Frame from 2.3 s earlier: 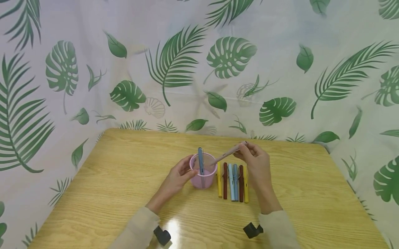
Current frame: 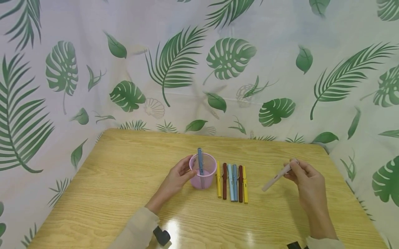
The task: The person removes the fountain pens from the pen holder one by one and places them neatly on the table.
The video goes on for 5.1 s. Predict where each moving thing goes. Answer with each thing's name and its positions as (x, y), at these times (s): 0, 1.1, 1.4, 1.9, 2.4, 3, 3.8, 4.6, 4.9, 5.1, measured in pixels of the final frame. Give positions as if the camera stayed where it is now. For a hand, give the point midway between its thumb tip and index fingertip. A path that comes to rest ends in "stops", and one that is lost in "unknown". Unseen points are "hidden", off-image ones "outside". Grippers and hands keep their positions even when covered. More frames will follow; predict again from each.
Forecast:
pale pinkish-gray fountain pen: (279, 176) (270, 187) (266, 187) (260, 190) (257, 189) (252, 187) (250, 186) stops
right hand: (287, 158) (276, 164) (271, 164) (267, 165) (262, 164) (255, 164) (255, 163) (239, 154) (229, 152) (224, 149)

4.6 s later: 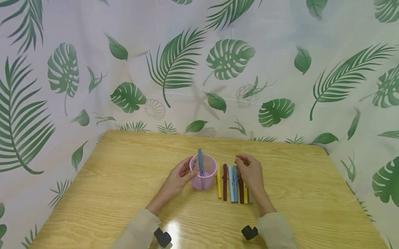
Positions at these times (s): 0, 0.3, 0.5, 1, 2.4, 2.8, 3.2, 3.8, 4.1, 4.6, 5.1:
blue fountain pen: (201, 169) (201, 169) (201, 169) (201, 169) (205, 167) (206, 165) (206, 165) (215, 160) (225, 155) (244, 156) (264, 161)
right hand: (239, 155) (229, 152) (224, 150) (215, 148) (209, 150) (213, 149) (213, 149) (224, 144) (236, 141) (255, 143) (274, 146)

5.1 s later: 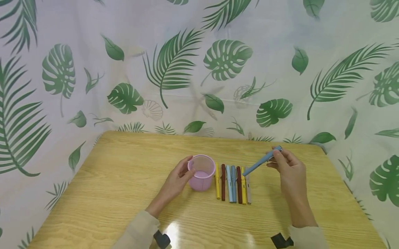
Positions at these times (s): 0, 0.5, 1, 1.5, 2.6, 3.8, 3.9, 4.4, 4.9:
blue fountain pen: (262, 161) (282, 168) (291, 172) (288, 177) (273, 185) (259, 187) (259, 186) (257, 186) (255, 186)
right hand: (272, 146) (291, 153) (299, 157) (293, 161) (276, 166) (262, 165) (261, 164) (258, 165) (257, 165)

